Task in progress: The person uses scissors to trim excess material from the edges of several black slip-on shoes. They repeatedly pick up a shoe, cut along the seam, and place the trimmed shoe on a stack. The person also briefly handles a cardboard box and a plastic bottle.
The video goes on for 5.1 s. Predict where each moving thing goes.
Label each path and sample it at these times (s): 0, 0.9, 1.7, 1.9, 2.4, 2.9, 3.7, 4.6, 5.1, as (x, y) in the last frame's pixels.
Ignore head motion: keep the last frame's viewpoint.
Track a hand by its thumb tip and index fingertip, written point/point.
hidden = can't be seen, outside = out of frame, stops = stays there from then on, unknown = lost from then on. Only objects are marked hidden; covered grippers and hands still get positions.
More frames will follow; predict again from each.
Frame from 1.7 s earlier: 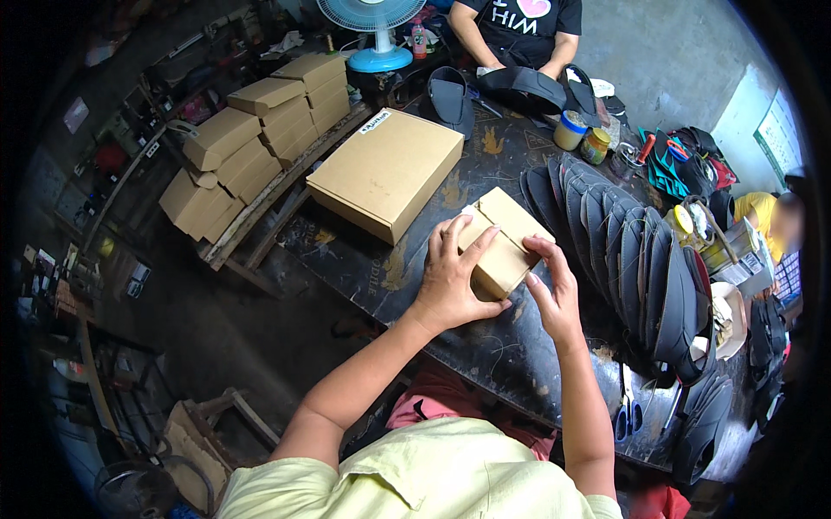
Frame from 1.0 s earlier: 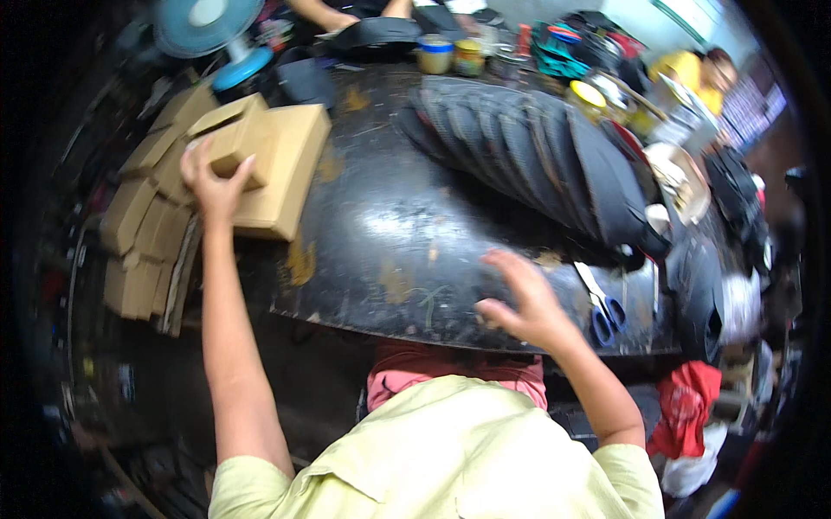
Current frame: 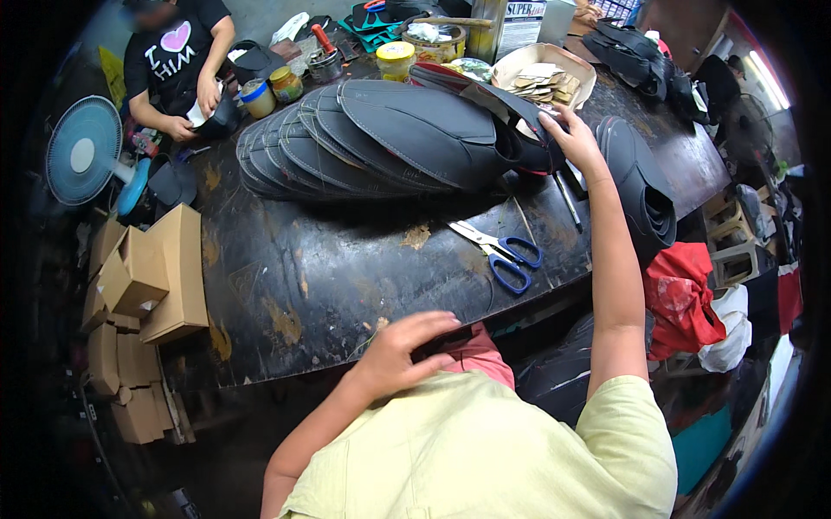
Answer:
black shoe upper with red-edged lining: (500, 104) (534, 54) (337, 285) (362, 304) (278, 268) (364, 288) (360, 295) (376, 292) (376, 293)
blue-handled scissors: (495, 249) (495, 249) (495, 249) (495, 249) (496, 250) (510, 271) (418, 245) (498, 257) (492, 260)
left hand: (447, 361)/(453, 327) (381, 329)/(374, 302) (279, 299)/(260, 270) (314, 319)/(316, 294) (275, 336)/(264, 316) (418, 318)/(418, 305) (419, 352)/(420, 321) (413, 341)/(418, 317) (398, 345)/(405, 323)
right hand: (542, 117)/(554, 108) (609, 90)/(603, 90) (400, 264)/(388, 231) (471, 259)/(474, 222) (507, 268)/(517, 248) (520, 298)/(529, 288) (416, 271)/(433, 256) (504, 276)/(513, 261) (427, 276)/(440, 266)

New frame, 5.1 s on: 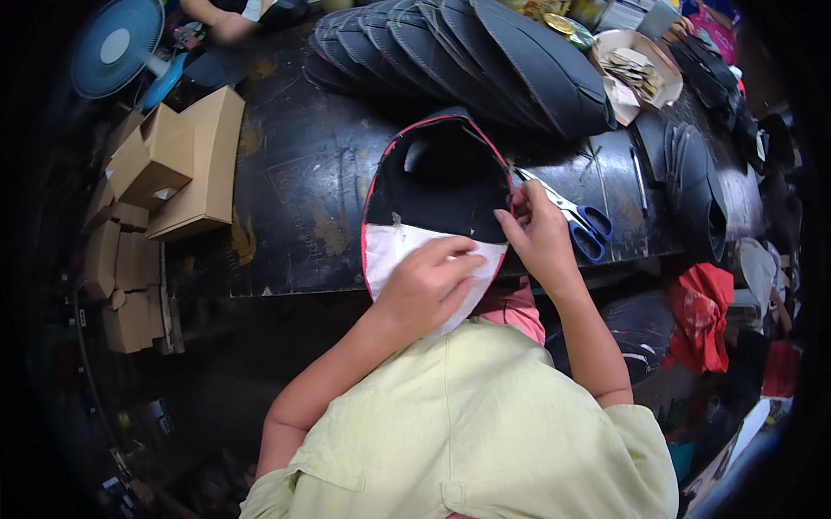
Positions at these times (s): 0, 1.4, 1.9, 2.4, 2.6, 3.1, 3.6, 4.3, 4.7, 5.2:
black shoe upper with red-edged lining: (436, 218) (433, 225) (428, 221) (413, 177) (427, 179) (439, 188) (366, 184) (336, 205) (333, 219) (329, 221)
blue-handled scissors: (571, 214) (569, 211) (574, 219) (574, 201) (567, 152) (534, 195) (519, 151) (319, 103) (356, 140) (396, 325)
left hand: (460, 278)/(475, 256) (218, 299)/(219, 297) (498, 242)/(483, 181) (363, 255)/(378, 202) (364, 258)/(380, 201) (394, 268)/(420, 211) (276, 185)/(296, 128) (314, 285)/(337, 278) (321, 307)/(338, 324) (314, 319)/(334, 330)
right hand: (501, 213)/(517, 205) (587, 218)/(589, 198) (590, 252)/(597, 234) (541, 241)/(555, 225) (523, 198)/(541, 181) (540, 239)/(572, 210) (497, 187)/(515, 147) (351, 140)/(355, 104) (376, 188)/(381, 155) (402, 349)/(437, 323)

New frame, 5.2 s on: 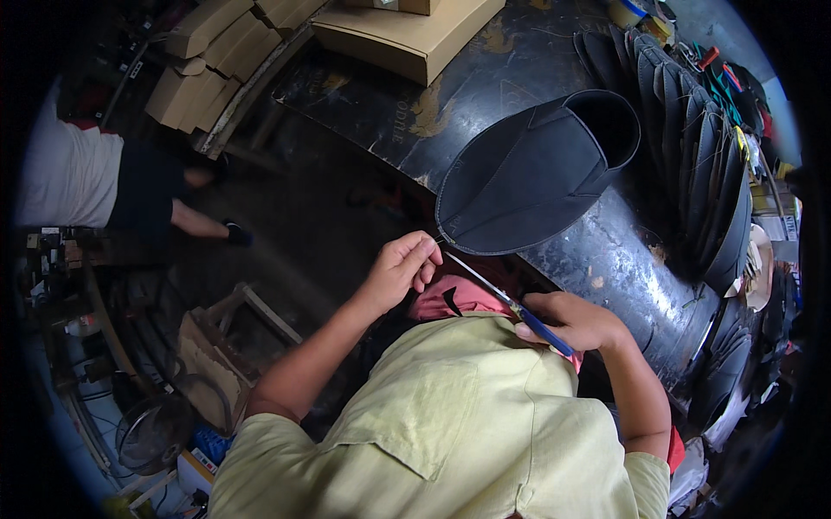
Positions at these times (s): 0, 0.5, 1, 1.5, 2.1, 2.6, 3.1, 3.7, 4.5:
black shoe upper with red-edged lining: (532, 175) (532, 175) (527, 168) (587, 215) (579, 220) (556, 160) (577, 197) (566, 203) (584, 207)
blue-handled scissors: (513, 306) (494, 303) (631, 308) (636, 307) (622, 315) (664, 342) (607, 325) (613, 304) (628, 310)
left hand: (430, 239)/(438, 262) (419, 239)/(419, 257) (608, 163)/(615, 145) (552, 125)/(569, 131) (515, 104)/(569, 82) (539, 277)/(550, 263) (590, 248)/(590, 225) (585, 229)/(584, 224) (570, 238)/(582, 206)
right hand: (514, 333)/(533, 327) (491, 332)/(506, 321) (606, 324)/(612, 328) (626, 330)/(608, 324) (612, 335)/(598, 338) (656, 367)/(629, 346) (610, 334)/(580, 353) (627, 307)/(600, 342) (623, 318)/(612, 338)

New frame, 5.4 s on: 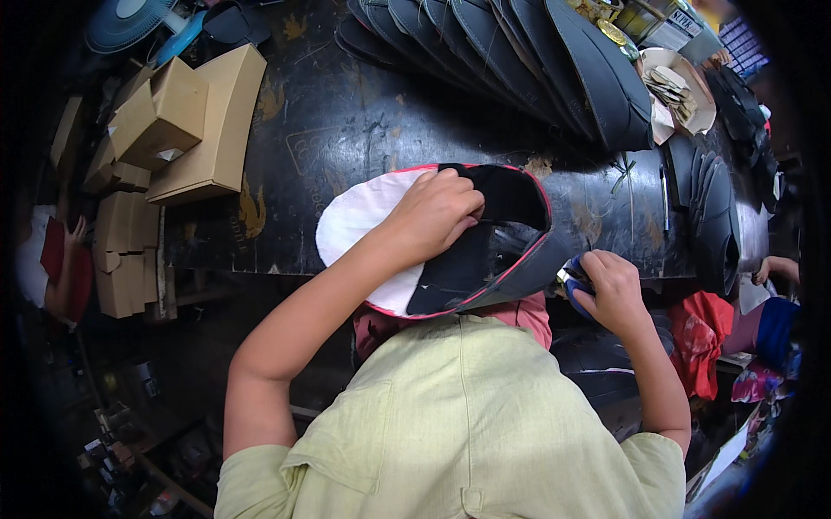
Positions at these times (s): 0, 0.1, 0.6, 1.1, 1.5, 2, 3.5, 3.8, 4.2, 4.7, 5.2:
black shoe upper with red-edged lining: (441, 241) (457, 241) (457, 243) (456, 246) (458, 246) (459, 246) (458, 214) (460, 214) (454, 214) (447, 220) (449, 223)
blue-handled scissors: (566, 274) (550, 242) (573, 265) (544, 247) (533, 243) (537, 237) (513, 284) (505, 299) (501, 287) (491, 275) (494, 286)
left hand: (471, 224)/(478, 210) (484, 223)/(491, 210) (486, 235)/(491, 228) (482, 227)/(484, 219) (482, 225)/(482, 218) (481, 226)/(482, 218) (430, 251)/(442, 238) (438, 239)/(443, 230) (437, 245)/(446, 227) (430, 256)/(440, 248) (431, 262)/(442, 253)
right hand: (575, 290)/(587, 268) (575, 282)/(588, 260) (577, 274)/(589, 254) (580, 276)/(588, 244) (564, 268)/(566, 235) (569, 260)/(567, 230) (518, 316)/(520, 321) (532, 327)/(532, 338) (534, 316)/(513, 332) (525, 300)/(506, 318) (510, 313)/(495, 305)

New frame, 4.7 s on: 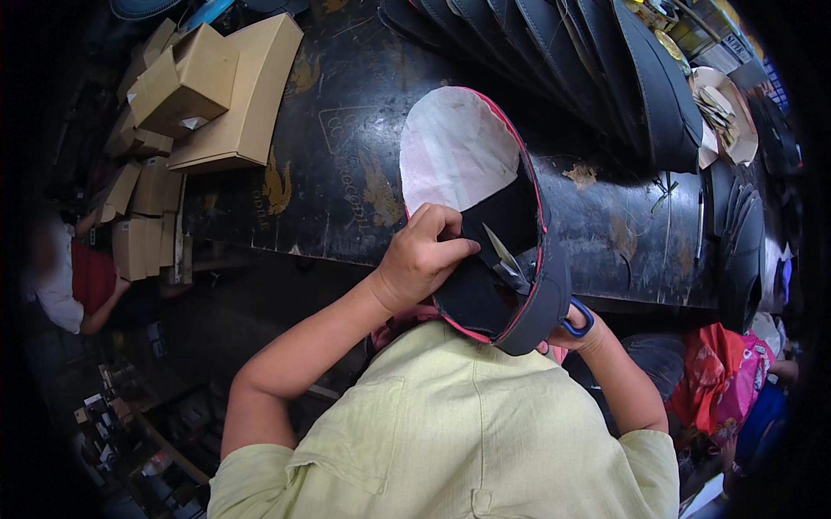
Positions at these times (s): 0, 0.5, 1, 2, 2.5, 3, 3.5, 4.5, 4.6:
black shoe upper with red-edged lining: (483, 218) (485, 221) (510, 216) (490, 266) (510, 293) (509, 292) (513, 300) (489, 249) (476, 231)
blue-handled scissors: (519, 279) (520, 289) (533, 293) (542, 253) (541, 282) (545, 280) (550, 291) (569, 312) (574, 304)
left hand: (461, 253)/(472, 247) (461, 259)/(474, 252) (380, 238)/(390, 216) (471, 277)/(467, 167) (514, 305)/(484, 220) (508, 282)/(482, 221) (515, 270)/(497, 226) (478, 245)/(429, 178) (468, 232)/(417, 171)
right hand: (551, 310)/(528, 325) (532, 320)/(518, 309) (546, 307)/(541, 328) (550, 339)/(543, 316) (539, 379)/(533, 354) (562, 361)/(559, 333) (555, 347)/(550, 322) (554, 335)/(565, 328) (558, 327)/(572, 319)

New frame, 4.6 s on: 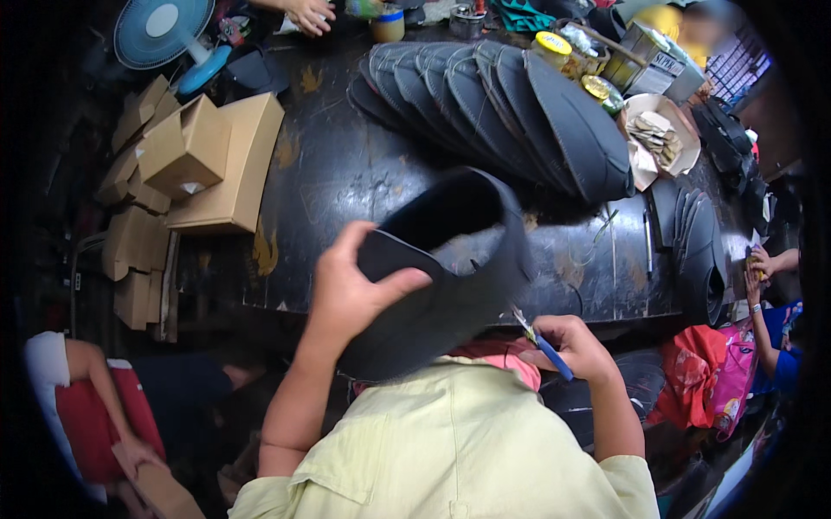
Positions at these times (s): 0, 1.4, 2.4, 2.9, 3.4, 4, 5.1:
black shoe upper with red-edged lining: (432, 279) (321, 188) stops
blue-handled scissors: (530, 332) (669, 148) (602, 266) (639, 264) (628, 234) (483, 352) (581, 274)
black shoe upper: (580, 127) (590, 127) (512, 289) (544, 283) (525, 261) stops
left hand: (425, 280)/(382, 234) (242, 175)/(256, 158) (445, 318)/(441, 265) (476, 341)/(472, 347) (411, 288)/(403, 317) (403, 285)/(391, 305) (411, 269)/(416, 235)
right hand: (518, 354)/(531, 347) (642, 145)/(644, 144) (570, 280)/(585, 274) (606, 270)/(620, 267) (595, 247)/(606, 243) (486, 379)/(499, 375) (569, 296)/(592, 282)

